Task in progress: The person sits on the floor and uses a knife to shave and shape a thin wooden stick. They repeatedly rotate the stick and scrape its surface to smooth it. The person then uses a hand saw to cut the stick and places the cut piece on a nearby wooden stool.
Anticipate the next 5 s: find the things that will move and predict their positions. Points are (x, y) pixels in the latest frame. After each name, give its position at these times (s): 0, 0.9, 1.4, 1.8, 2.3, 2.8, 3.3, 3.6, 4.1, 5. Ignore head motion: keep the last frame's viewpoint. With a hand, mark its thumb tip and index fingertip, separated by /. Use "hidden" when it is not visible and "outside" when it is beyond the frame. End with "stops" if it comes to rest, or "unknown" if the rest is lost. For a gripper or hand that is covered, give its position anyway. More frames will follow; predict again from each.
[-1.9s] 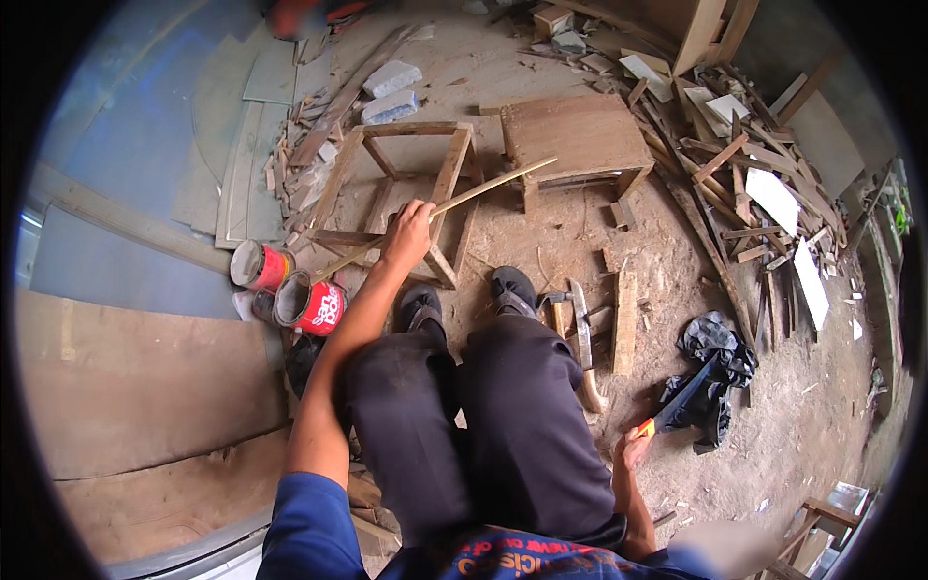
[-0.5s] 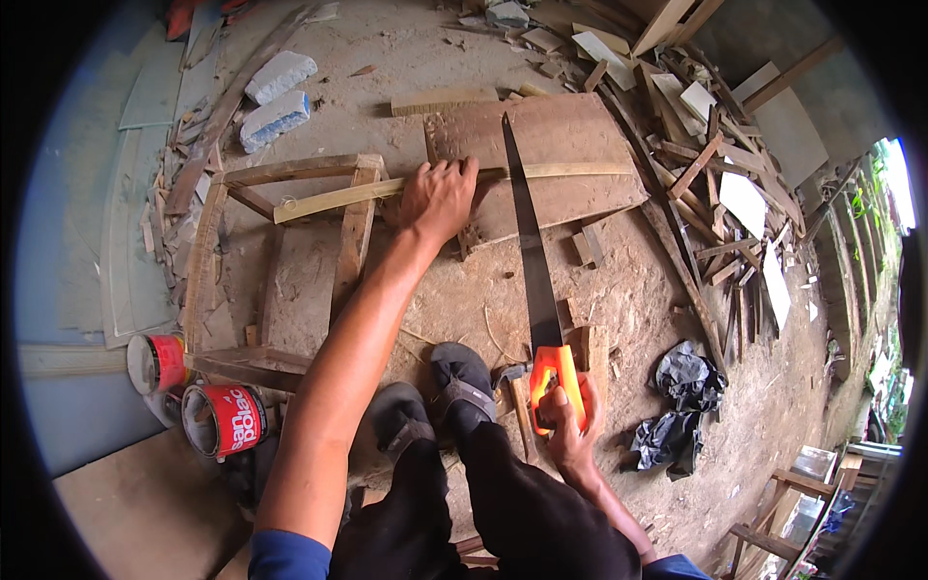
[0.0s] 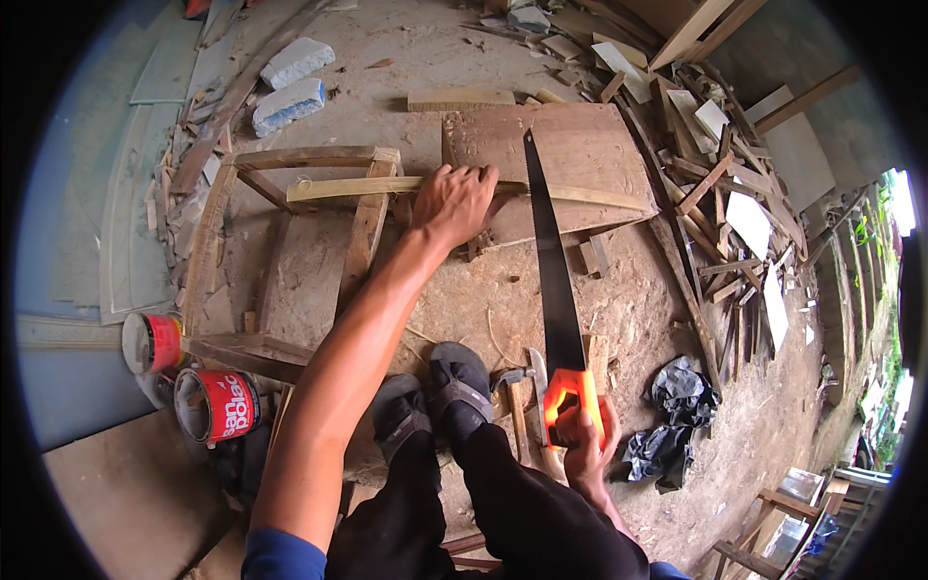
thin wooden stick: (471, 187) (373, 217) (341, 313) (342, 317) (338, 296) (299, 349) (241, 363) (197, 363) (206, 319) (345, 331)
hand saw with orange handle: (560, 312) (509, 324) (464, 380) (470, 368) (634, 295) (673, 343) hidden hidden hidden (816, 485)
open wooden stool frame: (293, 261) (293, 261) (293, 261) (293, 261) (293, 261) (297, 283) (307, 366) stops
left hand: (480, 186)/(486, 170) (374, 235)/(367, 218) (355, 321)/(334, 306) (373, 321)/(340, 316) (360, 311)/(333, 300) (308, 376)/(287, 343) (279, 384)/(238, 338) (270, 378)/(220, 330) (229, 340)/(215, 317) (342, 351)/(323, 336)
right hand: (585, 412)/(574, 413) (577, 438)/(571, 426) (544, 480)/(552, 458) (570, 453)/(565, 445) (637, 379)/(634, 362) (675, 411)/(675, 401) unknown

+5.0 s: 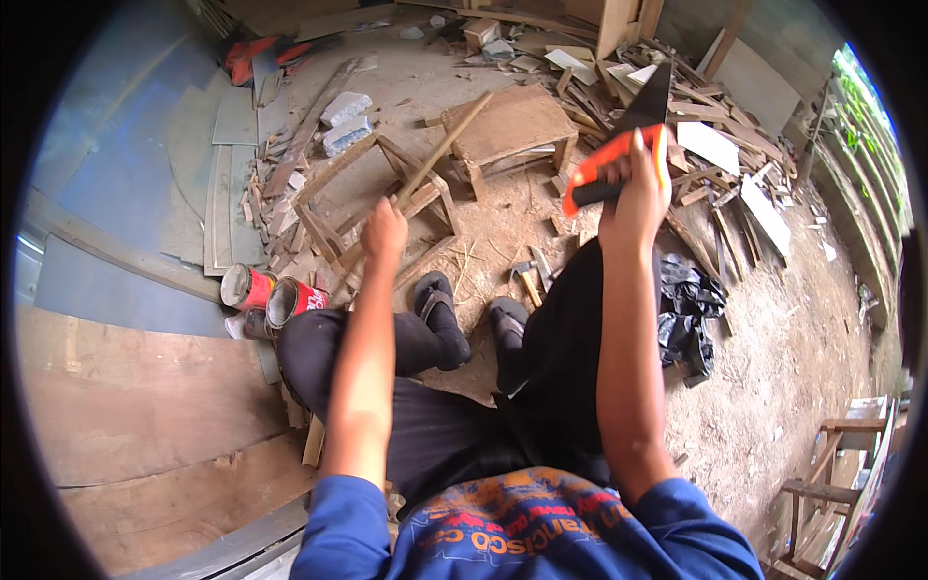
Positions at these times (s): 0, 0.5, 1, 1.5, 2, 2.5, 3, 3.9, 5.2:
thin wooden stick: (402, 199) (398, 238) (356, 180) (451, 169) (460, 184) (421, 240) (360, 288) (452, 253) (477, 248)
hand saw with orange handle: (638, 130) (593, 161) (576, 174) (590, 173) (604, 178) (584, 184) (520, 231) (566, 278) (524, 289)
open wooden stool frame: (377, 203) (377, 203) (358, 163) (357, 171) stops
wooden stool with plywood top: (510, 128) (510, 128) (510, 128) (510, 128) (513, 132) (482, 181) (429, 242) stops
left hand: (400, 206)/(390, 207) (389, 240)/(380, 214) (355, 187)/(349, 164) (467, 151)/(449, 161) (482, 168)/(470, 177) (446, 227)/(430, 236) (384, 290)/(367, 289) (468, 265)/(461, 226) (485, 254)/(489, 243)
right hand: (641, 139)/(643, 147) (601, 204)/(600, 212) (587, 210)/(586, 211) (592, 210)/(598, 209) (605, 214)/(609, 217) (580, 207)/(589, 213) (518, 276)/(527, 273) (545, 329)/(557, 327) (530, 333)/(541, 332)

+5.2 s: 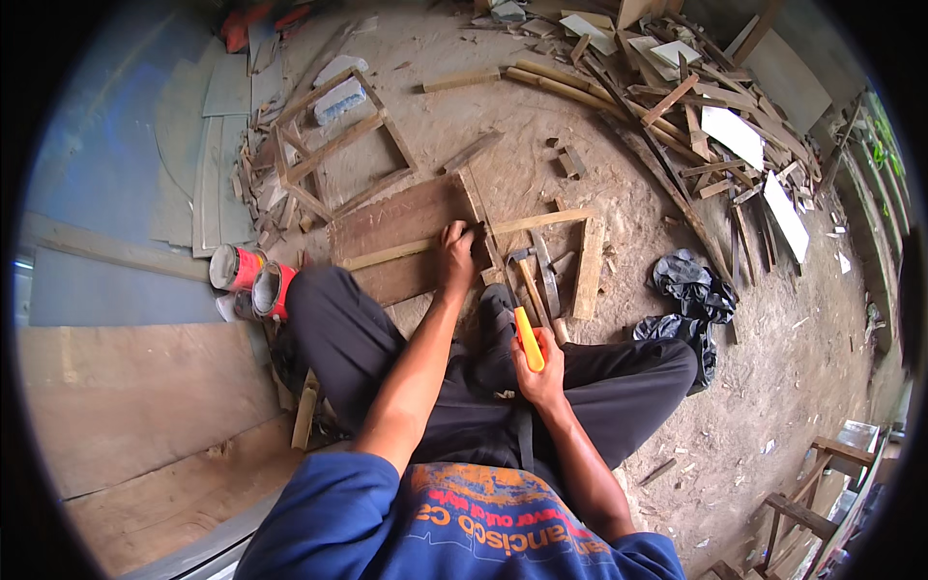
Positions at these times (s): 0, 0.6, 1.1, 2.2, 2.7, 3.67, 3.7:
right hand: (514, 340)/(527, 338) (522, 334)/(527, 331) (527, 358)/(531, 354) (527, 349)/(530, 344) stops

